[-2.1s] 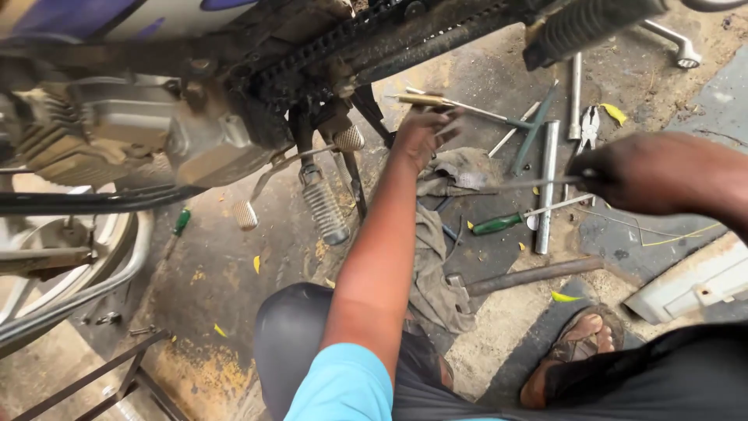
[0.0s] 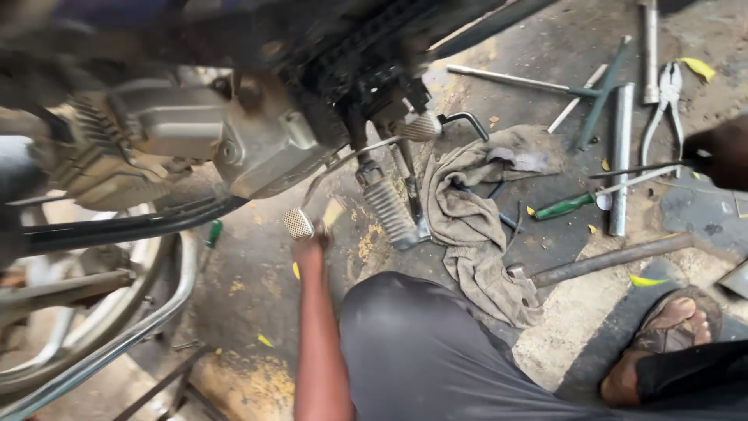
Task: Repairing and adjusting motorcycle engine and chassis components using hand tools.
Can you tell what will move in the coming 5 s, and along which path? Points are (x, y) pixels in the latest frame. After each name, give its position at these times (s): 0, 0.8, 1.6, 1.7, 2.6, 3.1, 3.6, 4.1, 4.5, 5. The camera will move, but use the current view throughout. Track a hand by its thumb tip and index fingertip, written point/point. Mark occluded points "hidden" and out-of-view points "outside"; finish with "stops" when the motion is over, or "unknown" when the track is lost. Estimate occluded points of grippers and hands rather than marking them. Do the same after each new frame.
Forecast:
thin steel rod: hidden hidden (452, 115) (455, 116) (470, 97) (454, 71) (465, 61) (478, 52) outside (476, 74)
brass-coloured pin: (331, 214) (510, 138) (461, 87) (459, 89) (466, 89) (463, 84) (459, 79) (457, 75) (472, 91) (497, 116)
left hand: (314, 223)/(314, 218) (482, 133)/(492, 119) (436, 101)/(449, 79) (436, 99)/(449, 78) (446, 80)/(453, 73) (449, 87)/(442, 82) (457, 57)/(459, 61) (516, 115)/(488, 114) outside/(374, 387) (484, 115)/(503, 118)

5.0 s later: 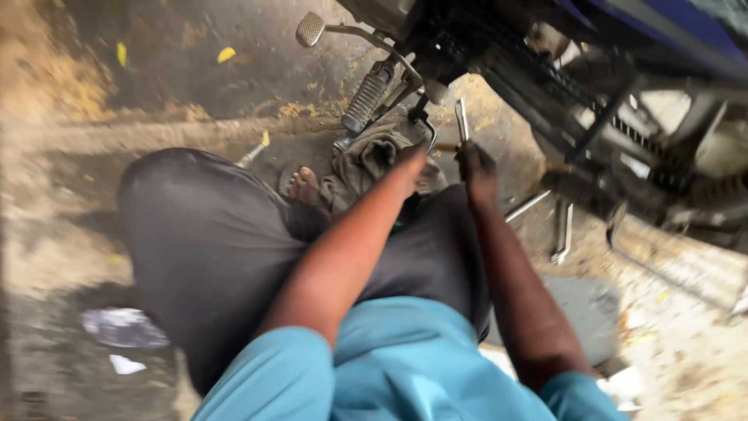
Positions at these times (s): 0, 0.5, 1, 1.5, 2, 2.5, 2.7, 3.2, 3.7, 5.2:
thin steel rod: (462, 123) (451, 129) (466, 115) (485, 114) (485, 102) (490, 101) (494, 100) (493, 99) (504, 103) (499, 100)
brass-coloured pin: (445, 147) (438, 121) (441, 106) (442, 103) (443, 101) stops
left hand: (434, 148)/(436, 162) (445, 123)/(450, 122) (458, 108)/(456, 116) (465, 103)/(469, 108) (463, 99)/(472, 104) (464, 109)/(473, 114) (475, 118)/(484, 134) (478, 120)/(503, 143) (482, 130)/(501, 149) (495, 135)/(508, 147)
right hand: (470, 144)/(458, 157) (459, 140)/(453, 155) (471, 131)/(462, 144) (469, 138)/(461, 138) (474, 130)/(465, 129) (488, 125)/(480, 148) (485, 132)/(480, 148) (484, 145)/(485, 153) (486, 154)/(490, 148) (499, 123)/(489, 156)

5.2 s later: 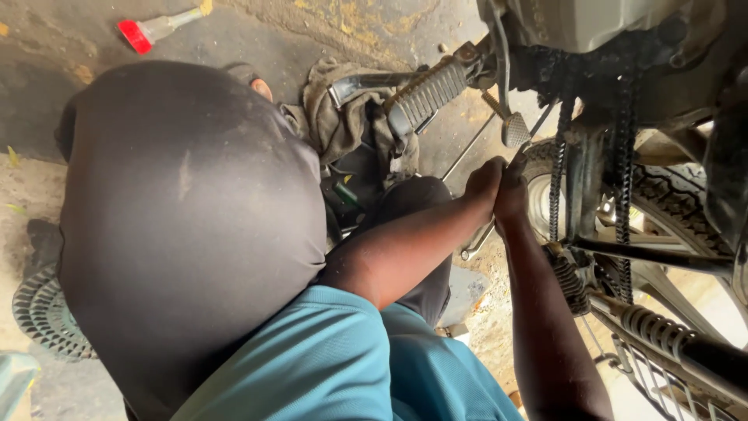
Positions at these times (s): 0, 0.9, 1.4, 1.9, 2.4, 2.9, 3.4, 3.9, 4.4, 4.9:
left hand: (508, 163)/(509, 176) (505, 142)/(513, 152) (510, 132)/(515, 139) (510, 134)/(511, 146) (502, 131)/(499, 143) (502, 130)/(500, 144) (493, 147)/(503, 166) (513, 163)/(506, 171) (518, 173)/(511, 180) (513, 176)/(514, 182)
right hand: (524, 159)/(488, 176) (512, 152)/(499, 158) (517, 142)/(504, 135) (505, 157)/(500, 161) (512, 145)/(499, 141) (503, 151)/(488, 154) (511, 159)/(495, 169) (520, 154)/(499, 172) (510, 150)/(499, 171) (521, 153)/(501, 178)

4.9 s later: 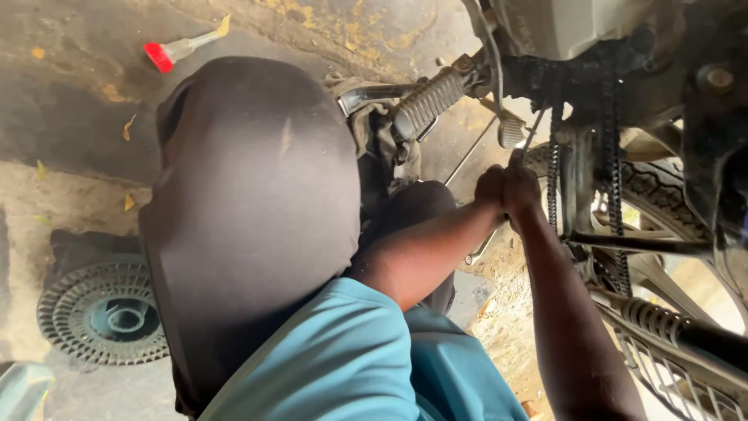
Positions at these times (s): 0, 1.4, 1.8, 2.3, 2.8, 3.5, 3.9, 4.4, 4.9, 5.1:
thin steel rod: (532, 132) (532, 128) (527, 129) (527, 130) (525, 135) (487, 197) stops
brass-coloured pin: (491, 106) (491, 106) (511, 113) (518, 114) (518, 116) hidden hidden hidden hidden hidden
steel pliers: hidden hidden hidden hidden hidden hidden (439, 245) (424, 238) (417, 219) (414, 218)
shiny steel pipe: hidden hidden hidden hidden hidden hidden (504, 295) (504, 295) (504, 295) (474, 315)
left hand: (513, 179)/(514, 185) (529, 136)/(515, 148) (503, 114)/(503, 126) (501, 114)/(508, 118) (502, 114)/(509, 115) (502, 177)/(478, 168) (361, 163)/(332, 139) (281, 127)/(263, 117) (253, 84)/(247, 80) (337, 79)/(336, 75)
right hand: (519, 156)/(501, 181) (516, 162)/(515, 162) (517, 164)/(507, 167) (521, 160)/(509, 164) (521, 156)/(508, 163) (472, 272)/(478, 271) (432, 251)/(440, 252) (417, 260)/(421, 260) (395, 227)/(417, 236) (401, 233)/(410, 239)

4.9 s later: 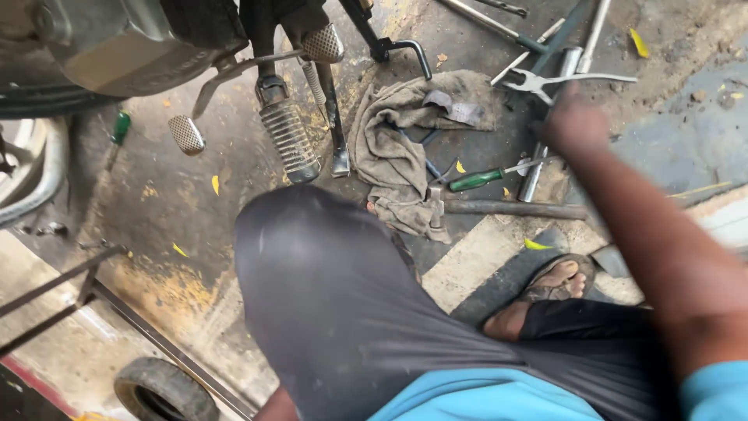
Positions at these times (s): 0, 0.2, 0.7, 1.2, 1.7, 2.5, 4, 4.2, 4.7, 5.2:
steel pliers: (547, 83) (536, 91) (495, 70) (642, 75) (541, 94) (474, 270) (463, 225) (458, 208) (454, 259) (453, 249)
shiny steel pipe: (542, 150) (556, 139) (494, 191) (418, 124) (401, 116) (402, 113) (399, 124) (399, 119) (396, 124) (400, 129)
left hand: (257, 249)/(259, 248) (191, 237)/(193, 234) (520, 194)/(490, 174) (439, 116)/(435, 127) (407, 86)/(414, 100) (404, 82)/(417, 104) (402, 87)/(402, 97) (403, 83)/(405, 96) (389, 83)/(394, 99) (401, 88)/(404, 103)
right hand: (534, 125)/(581, 89) (544, 122)/(574, 104) (480, 113)/(478, 137) (650, 24)/(635, 59) (589, 147)/(591, 79) (505, 229)/(523, 214) (504, 218)/(511, 205) (508, 211)/(511, 196) (480, 229)/(480, 205) (488, 220)/(484, 204)

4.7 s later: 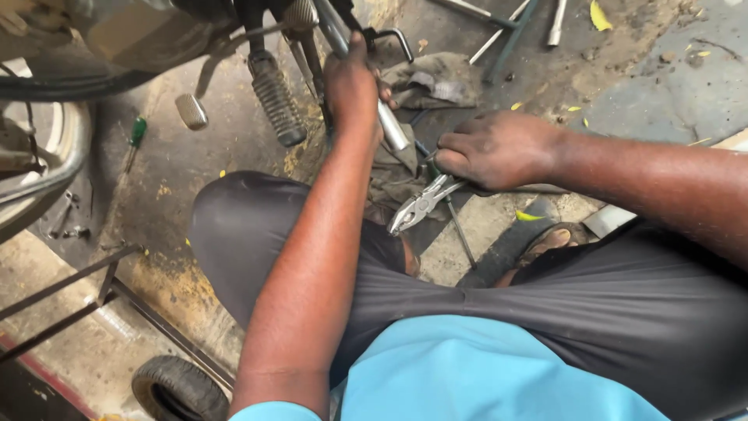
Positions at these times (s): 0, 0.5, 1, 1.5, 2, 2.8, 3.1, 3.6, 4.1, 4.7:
steel pliers: (428, 199) (423, 184) (430, 195) (438, 151) (442, 158) (452, 151) (452, 176) (453, 155) (528, 70) (528, 86)
shiny steel pipe: (366, 76) (370, 81) (375, 76) (373, 77) (383, 86) (397, 81) (402, 83) (408, 91) (484, 114) (537, 148)
left hand: (356, 38)/(364, 55) (367, 41)/(373, 58) (367, 32)/(378, 50) (368, 39)/(382, 52) (383, 53)/(386, 59) (397, 38)/(397, 48) (404, 43)/(390, 52) (407, 46)/(401, 57) (468, 157)/(457, 136) (434, 198)/(435, 189)
right hand: (446, 165)/(449, 149) (451, 153)/(447, 139) (476, 162)/(478, 146) (472, 139)/(475, 124) (481, 144)/(471, 122) (492, 128)/(497, 117) (476, 141)/(482, 127) (491, 138)/(495, 121) (590, 77)/(580, 62) (572, 93)/(565, 79)

